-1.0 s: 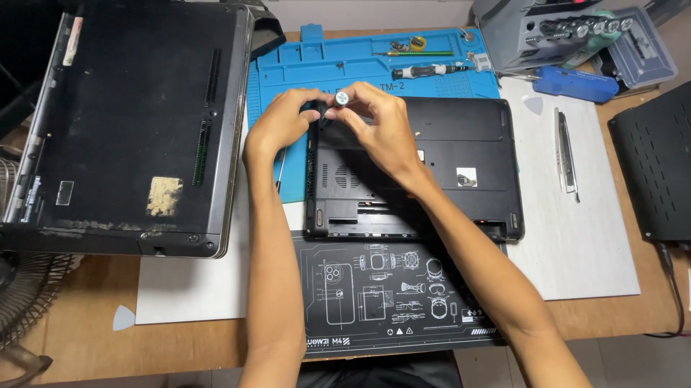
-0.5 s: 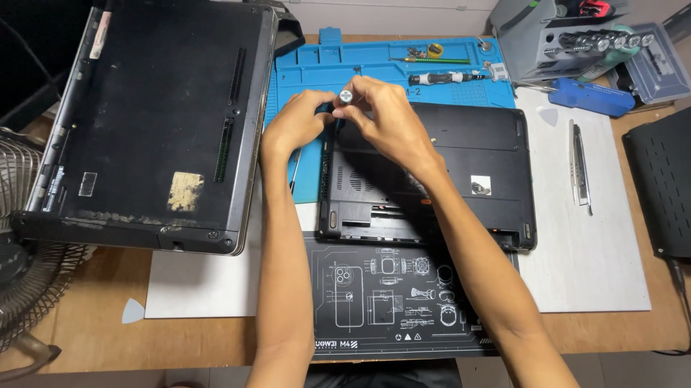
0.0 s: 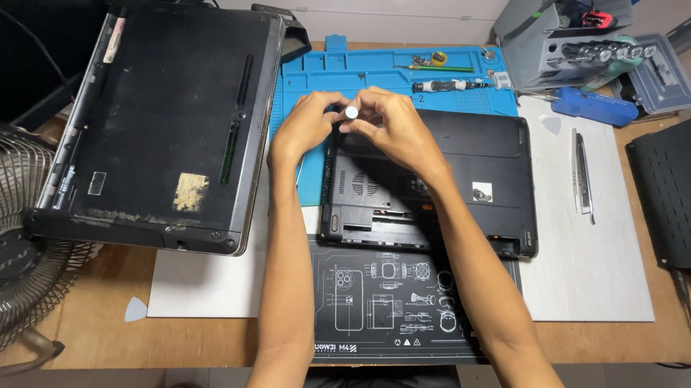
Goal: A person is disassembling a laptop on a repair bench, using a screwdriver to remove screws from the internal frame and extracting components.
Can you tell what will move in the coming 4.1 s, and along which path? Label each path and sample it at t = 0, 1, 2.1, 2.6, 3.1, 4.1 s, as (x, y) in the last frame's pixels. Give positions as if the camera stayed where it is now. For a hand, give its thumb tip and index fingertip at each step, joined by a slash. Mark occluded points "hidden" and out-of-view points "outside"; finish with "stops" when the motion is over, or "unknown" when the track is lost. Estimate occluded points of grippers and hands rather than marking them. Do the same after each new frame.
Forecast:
precision screwdriver with silver cap: (350, 113) (349, 73) stops
left hand: (339, 118)/(357, 109) (338, 95)/(346, 94) (340, 94)/(347, 94) (338, 97)/(355, 80) (355, 87)/(339, 92) (349, 91)/(337, 56)
right hand: (340, 128)/(350, 121) (343, 75)/(344, 81) (341, 76)/(344, 81) (336, 77)/(344, 83) stops

